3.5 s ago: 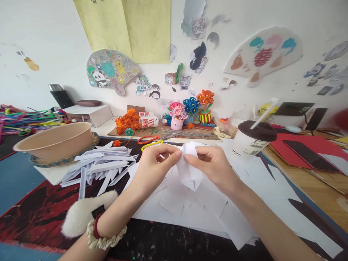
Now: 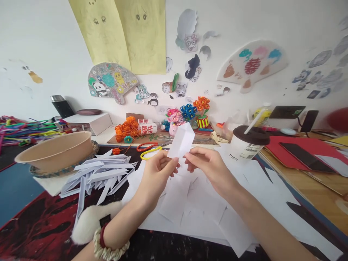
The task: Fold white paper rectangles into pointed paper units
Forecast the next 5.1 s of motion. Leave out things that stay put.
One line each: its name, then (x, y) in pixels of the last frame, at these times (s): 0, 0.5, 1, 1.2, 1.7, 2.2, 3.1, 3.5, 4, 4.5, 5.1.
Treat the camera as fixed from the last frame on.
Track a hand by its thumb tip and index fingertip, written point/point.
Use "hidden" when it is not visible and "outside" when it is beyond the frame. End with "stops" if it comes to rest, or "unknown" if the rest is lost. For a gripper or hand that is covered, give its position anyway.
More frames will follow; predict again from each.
left hand: (181, 158)/(179, 162) (184, 160)/(181, 169) (170, 161)/(183, 163) (170, 162)/(184, 167) (179, 157)/(174, 158) (180, 157)/(177, 167) (182, 159)/(176, 169) (179, 157)/(178, 170) (180, 158)/(176, 170) (182, 160)/(181, 170) (184, 163)/(186, 173)
right hand: (185, 154)/(183, 160) (182, 158)/(184, 166) (187, 155)/(195, 167) (187, 154)/(191, 168) (188, 154)/(191, 172) (180, 164)/(181, 170) (182, 164)/(182, 168) (184, 163)/(183, 167) (183, 163)/(184, 168) (185, 160)/(187, 166) (185, 159)/(188, 166)

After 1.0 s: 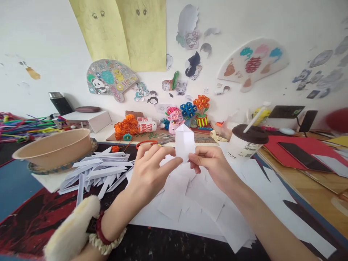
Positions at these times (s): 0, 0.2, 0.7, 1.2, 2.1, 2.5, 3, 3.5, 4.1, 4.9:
left hand: (169, 159)/(182, 160) (169, 160)/(183, 165) (178, 155)/(173, 156) (179, 155)/(175, 164) (181, 157)/(175, 167) (178, 155)/(177, 167) (179, 156)/(174, 168) (181, 158)/(180, 167) (183, 161)/(185, 171) (179, 155)/(176, 160)
right hand: (186, 153)/(193, 165) (186, 152)/(190, 166) (187, 152)/(190, 169) (179, 161)/(180, 167) (181, 162)/(181, 166) (183, 161)/(182, 165) (182, 161)/(183, 165) (183, 158)/(186, 164) (184, 157)/(187, 164) (179, 158)/(179, 161)

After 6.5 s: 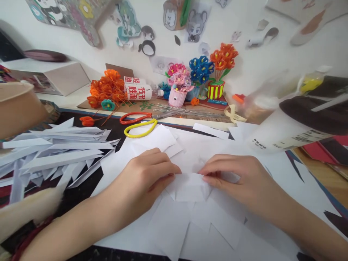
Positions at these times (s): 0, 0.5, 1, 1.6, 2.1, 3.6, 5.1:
folded white paper piece: (189, 187) (186, 188) (188, 190) (188, 190) (190, 191) (184, 190) (189, 195)
left hand: (173, 175)/(182, 178) (170, 178)/(187, 179) (174, 185)/(180, 187) (179, 187)/(180, 189) (180, 189)/(183, 190) (152, 175)/(184, 181) (164, 185)/(186, 181)
right hand: (205, 175)/(200, 182) (210, 177)/(196, 181) (206, 187)/(196, 194) (210, 187)/(201, 201) (210, 185)/(204, 201) (217, 185)/(198, 196) (230, 191)/(196, 192)

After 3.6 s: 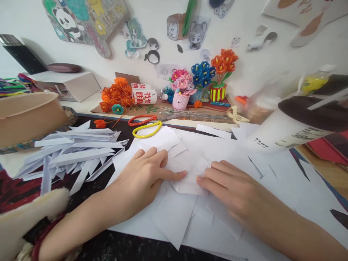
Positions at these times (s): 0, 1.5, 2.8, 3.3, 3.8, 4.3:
folded white paper piece: (188, 184) (193, 188) stops
left hand: (159, 171)/(188, 176) (169, 180)/(190, 177) (168, 180)/(188, 179) (168, 180)/(188, 178) (168, 180)/(188, 179) (165, 178)/(186, 178)
right hand: (218, 179)/(201, 190) (232, 185)/(200, 186) (205, 172)/(197, 165) (205, 174)/(197, 165) (205, 177)/(196, 165) (208, 177)/(195, 161)

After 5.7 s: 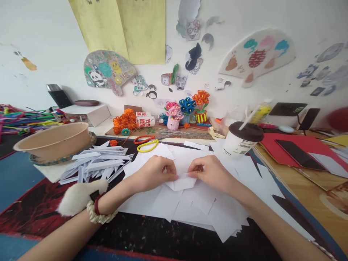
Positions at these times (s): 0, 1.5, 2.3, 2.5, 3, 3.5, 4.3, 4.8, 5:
folded white paper piece: (181, 183) (179, 163) (183, 178) (184, 179) (183, 183) (183, 180) (183, 179) (186, 180) (187, 182)
left hand: (177, 178)/(175, 180) (173, 165)/(174, 170) (176, 167)/(173, 183) (174, 164)/(173, 183) (176, 165)/(173, 181) (173, 173)/(178, 168) (173, 174)/(173, 173) (174, 174)/(175, 172) (176, 176)/(175, 177)
right hand: (188, 174)/(188, 177) (183, 172)/(194, 179) (180, 182)/(182, 190) (179, 182)/(180, 193) (178, 183)/(184, 190) (177, 180)/(200, 184) (179, 176)/(195, 186) (182, 177)/(202, 180) (181, 180)/(202, 181)

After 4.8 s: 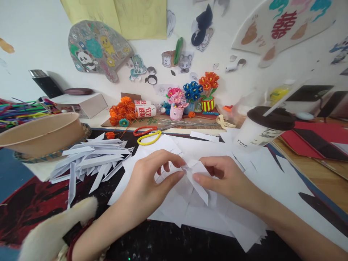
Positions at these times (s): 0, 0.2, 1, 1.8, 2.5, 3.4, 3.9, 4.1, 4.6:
folded white paper piece: (198, 180) (200, 182) (204, 184) (200, 183) (199, 178) (194, 166) (193, 165) (193, 165) (194, 169)
left hand: (183, 173)/(184, 169) (185, 175)/(185, 176) (179, 177)/(191, 181) (177, 178)/(185, 182) (188, 175)/(182, 174) (185, 164)/(182, 180) (188, 169)/(186, 179) (188, 171)/(186, 179) (188, 173)/(188, 177)
right hand: (192, 176)/(218, 179) (192, 179)/(218, 180) (196, 185)/(206, 191) (196, 189)/(214, 190) (196, 179)/(211, 186) (201, 163)/(201, 162) (197, 170)/(195, 170) (197, 171)/(194, 171) (195, 173)/(194, 177)

